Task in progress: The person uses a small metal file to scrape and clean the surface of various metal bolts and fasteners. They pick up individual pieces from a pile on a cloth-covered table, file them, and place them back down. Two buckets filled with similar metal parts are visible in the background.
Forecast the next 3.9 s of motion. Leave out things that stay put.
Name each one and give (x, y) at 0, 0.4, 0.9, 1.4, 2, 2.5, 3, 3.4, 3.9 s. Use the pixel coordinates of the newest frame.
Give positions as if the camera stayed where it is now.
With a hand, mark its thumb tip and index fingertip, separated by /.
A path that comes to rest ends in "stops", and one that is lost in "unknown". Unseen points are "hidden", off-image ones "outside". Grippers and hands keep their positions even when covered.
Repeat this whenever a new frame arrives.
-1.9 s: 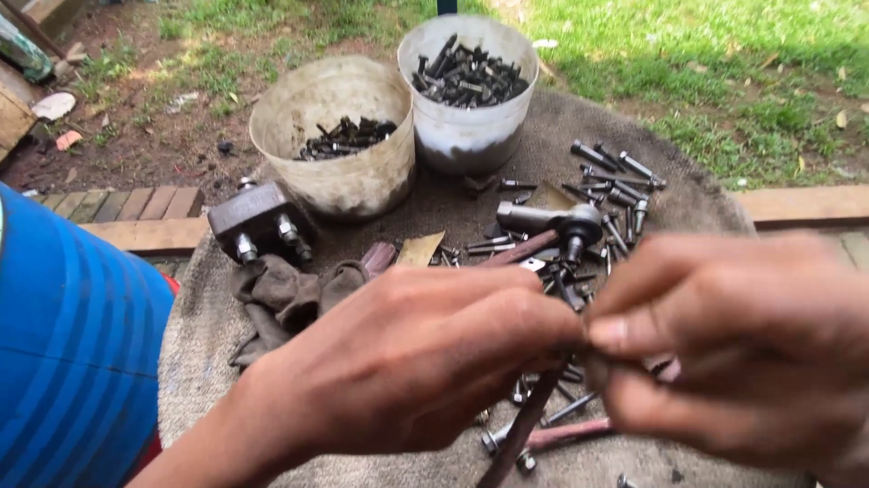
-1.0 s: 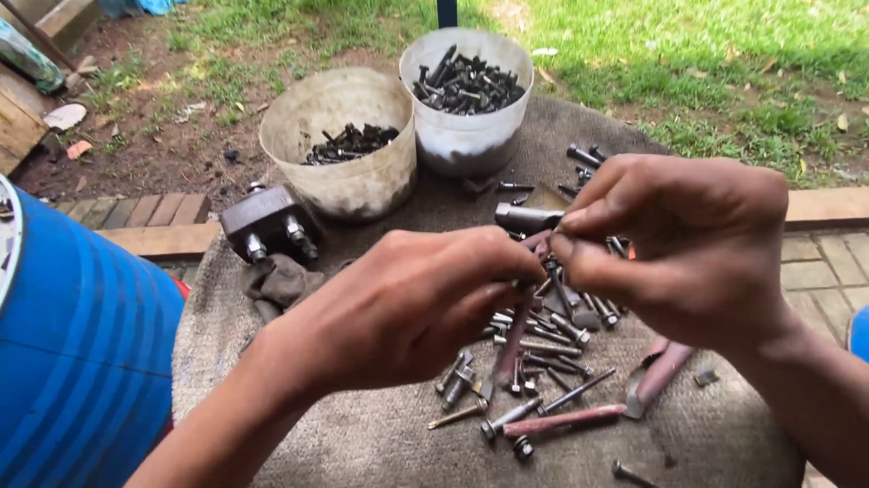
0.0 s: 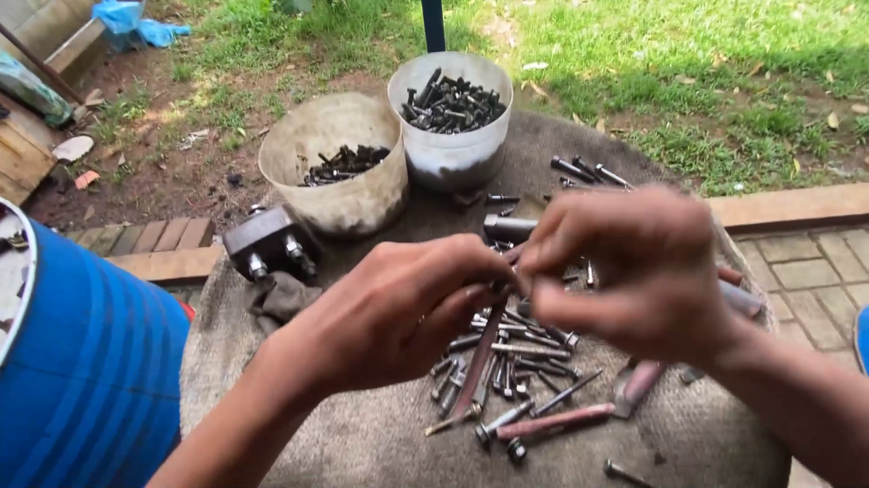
folded reddish-brown sandpaper strip: (500, 305) (499, 304) (508, 301) (519, 222) (543, 259) (591, 286) (545, 331) (508, 380) (532, 295)
small steel bolt: (497, 287) (501, 283) (517, 280) (479, 272) hidden hidden hidden hidden hidden
left hand: (490, 297)/(509, 282) (490, 297)/(503, 284) (491, 304)/(511, 282) (472, 281)/(490, 262) (490, 336)/(506, 334) (494, 391)/(559, 382) (501, 359)/(540, 356) (496, 335)/(544, 348) (494, 321)/(517, 308)
right hand: (523, 275)/(531, 273) (521, 276)/(532, 275) (525, 254)/(542, 249) (548, 177)/(558, 175) (566, 249)/(577, 208) (621, 260)/(608, 239) (570, 320)/(591, 289) (548, 345)/(560, 324) (541, 307)/(557, 282)

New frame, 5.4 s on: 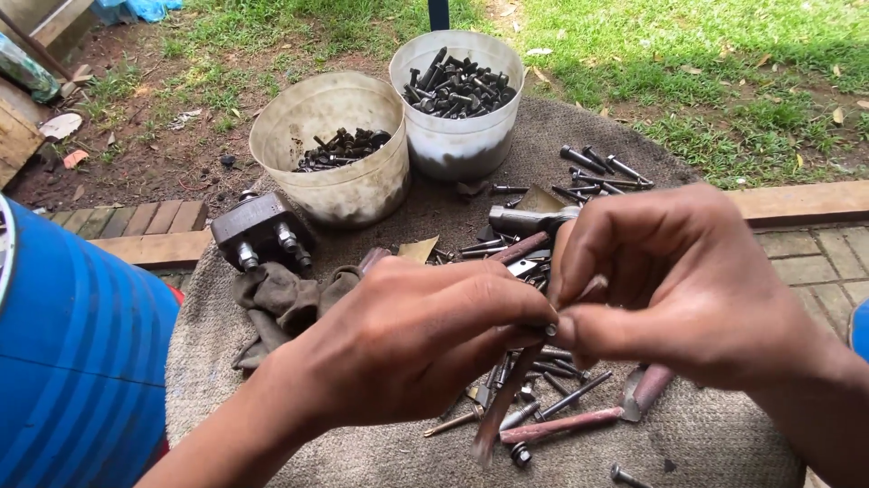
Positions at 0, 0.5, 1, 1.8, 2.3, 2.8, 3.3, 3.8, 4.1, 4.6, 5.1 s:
folded reddish-brown sandpaper strip: (534, 350) (526, 338) (547, 336) (532, 361) (537, 345) (531, 346) (526, 328) (518, 301) (515, 315) (507, 294) (507, 297)
small steel bolt: (550, 329) (544, 316) hidden hidden hidden (551, 323) (537, 307) (524, 282) (528, 287) (519, 271) (519, 271)
left hand: (526, 334)/(549, 317) (519, 323)/(545, 307) (498, 324)/(524, 298) (533, 341)/(554, 325) (532, 332)/(551, 313) (524, 331)/(547, 313) (519, 318)/(538, 301) (512, 300)/(524, 277) (515, 307)/(529, 285) (514, 292)/(515, 274) (513, 290)/(514, 275)
right hand: (543, 331)/(573, 310) (546, 312)/(572, 289) (564, 336)/(601, 301) (550, 331)/(594, 306) (559, 309)/(608, 274) (551, 331)/(591, 307) (545, 303)/(583, 283) (535, 278)/(569, 253) (532, 293)/(556, 268) (521, 261)/(540, 245) (524, 270)/(536, 252)

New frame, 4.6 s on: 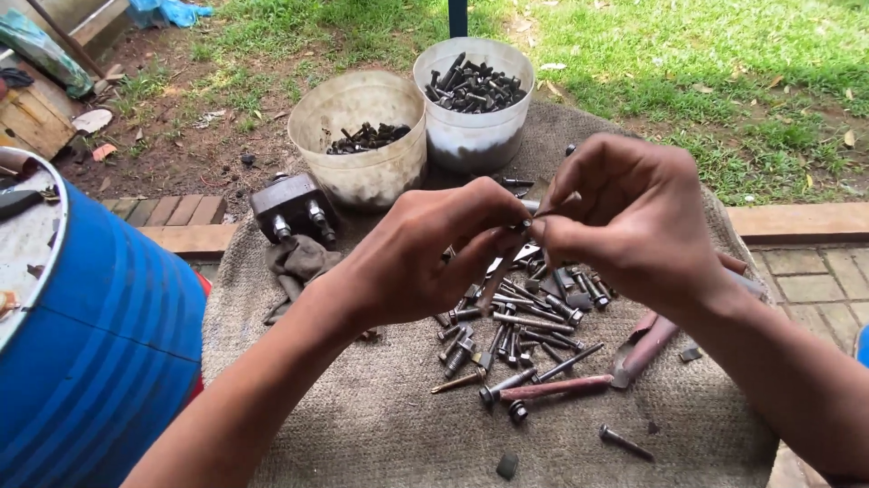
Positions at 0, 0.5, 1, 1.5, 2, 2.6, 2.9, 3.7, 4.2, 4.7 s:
folded reddish-brown sandpaper strip: (513, 252) (513, 255) (519, 237) (518, 253) (514, 244) (519, 212) (524, 211) (534, 205) (534, 207) (536, 212)
small steel bolt: (524, 225) (525, 224) (522, 217) (529, 227) (482, 202) (505, 222) hidden hidden hidden (510, 233)
left hand: (520, 243)/(521, 228) (519, 240)/(520, 228) (514, 230)/(516, 218) (519, 240)/(528, 228) (481, 212)/(485, 195) (500, 230)/(508, 209) (493, 224)/(505, 210) (503, 227)/(525, 215) (509, 238)/(533, 224) (504, 239)/(522, 221)
right hand: (526, 225)/(543, 210) (529, 232)/(539, 216) (529, 217)/(545, 209) (535, 234)/(543, 220) (531, 252)/(539, 219) (520, 263)/(507, 200) (529, 242)/(519, 219) (532, 230)/(524, 229) (527, 225)/(530, 219) (531, 236)/(529, 218)

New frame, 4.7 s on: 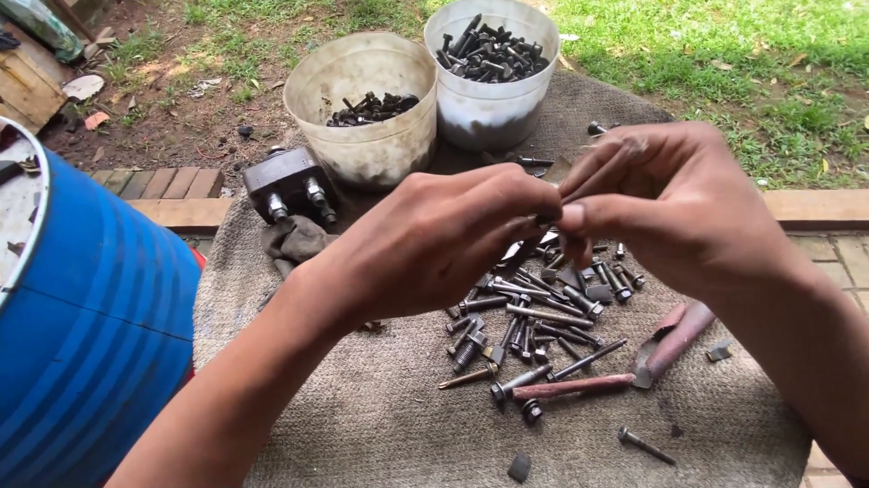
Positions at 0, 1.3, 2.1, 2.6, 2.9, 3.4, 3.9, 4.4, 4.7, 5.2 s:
folded reddish-brown sandpaper strip: (568, 197) (583, 208) (583, 197) (581, 225) (579, 199) (576, 233) (580, 202) (578, 227) (581, 210) (633, 140)
small steel bolt: (540, 221) (558, 242) (557, 240) (562, 249) (557, 242) (558, 244) (552, 238) (558, 241) (556, 239) (548, 229)
left hand: (534, 228)/(555, 208) (551, 252)/(574, 232) (552, 251)/(572, 229) (554, 260)/(572, 241) (551, 252)/(563, 235) (546, 256)/(561, 240) (549, 251)/(556, 236) (546, 256)/(556, 243) (547, 253)/(550, 245) (537, 245)/(551, 219)
right hand: (562, 225)/(559, 203) (573, 242)/(581, 213) (568, 228)/(586, 198) (567, 246)/(582, 222) (565, 217)/(594, 193) (563, 252)/(578, 229) (552, 225)/(588, 206) (566, 245)/(578, 234) (560, 226)/(583, 213) (615, 139)/(650, 123)

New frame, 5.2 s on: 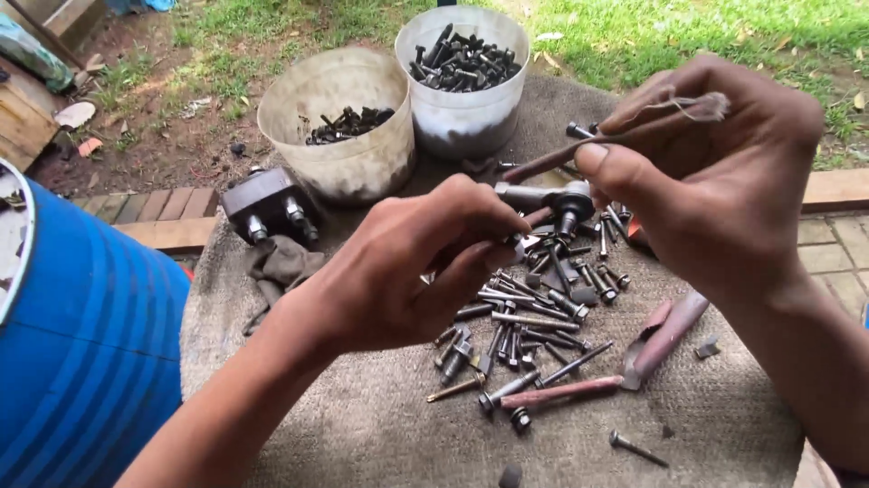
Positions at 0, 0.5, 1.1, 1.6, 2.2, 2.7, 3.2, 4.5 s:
folded reddish-brown sandpaper strip: (597, 144) (561, 172) (527, 209) (576, 201) (553, 175) (534, 218) (522, 248) (521, 263)
small steel bolt: (515, 239) (520, 259) (516, 244) (515, 226) (513, 215) (516, 208) (524, 234) (533, 233)
left hand: (506, 255)/(518, 229) (513, 269)/(526, 253) (503, 248)/(529, 225) (505, 226)/(525, 212) (510, 223)/(524, 192) (499, 218)/(523, 183) (510, 242)/(539, 215) (521, 250)/(542, 213)
right hand: (580, 144)/(613, 125) (555, 179)/(569, 172) (538, 231)/(503, 213) (538, 233)/(523, 225) (540, 208)/(523, 211) (545, 201)/(527, 189) (547, 226)/(548, 204) (542, 236)/(551, 202)

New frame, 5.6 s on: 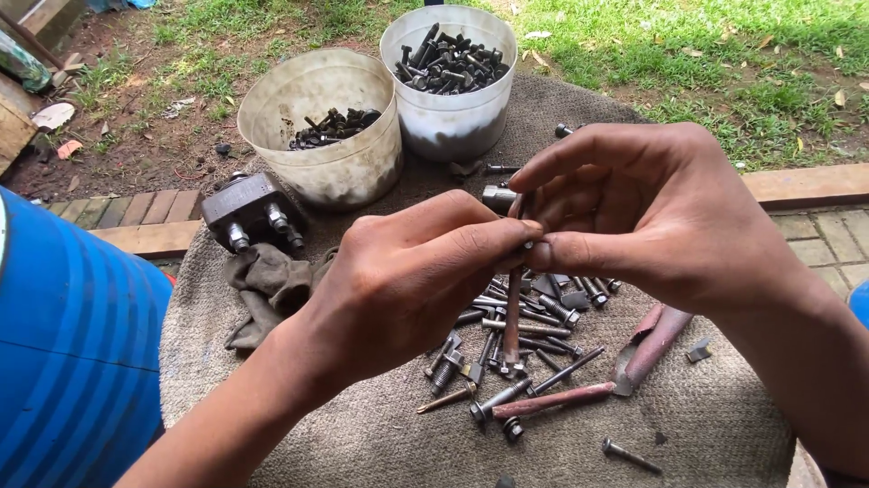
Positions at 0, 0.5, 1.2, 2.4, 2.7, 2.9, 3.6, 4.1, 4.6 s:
folded reddish-brown sandpaper strip: (516, 275) (522, 276) (520, 282) (526, 287) (523, 294) (518, 295) (587, 288) (540, 298) (548, 281)
small steel bolt: (527, 245) (532, 257) (529, 260) (532, 265) (530, 267) (532, 266) hidden hidden hidden
left hand: (507, 257)/(532, 224) (506, 261)/(543, 231) (503, 268)/(534, 238) (510, 274)/(539, 244) (518, 278)/(542, 247) (514, 279)/(540, 243) (522, 299)/(556, 271) (517, 296)/(553, 268) (512, 290)/(559, 268)
right hand: (530, 261)/(514, 193) (537, 245)/(536, 196) (533, 269)/(545, 223) (539, 259)/(563, 215) (534, 290)/(558, 248) (531, 289)/(553, 254) (602, 291)/(605, 235) (535, 307)/(578, 280) (562, 271)/(578, 232)

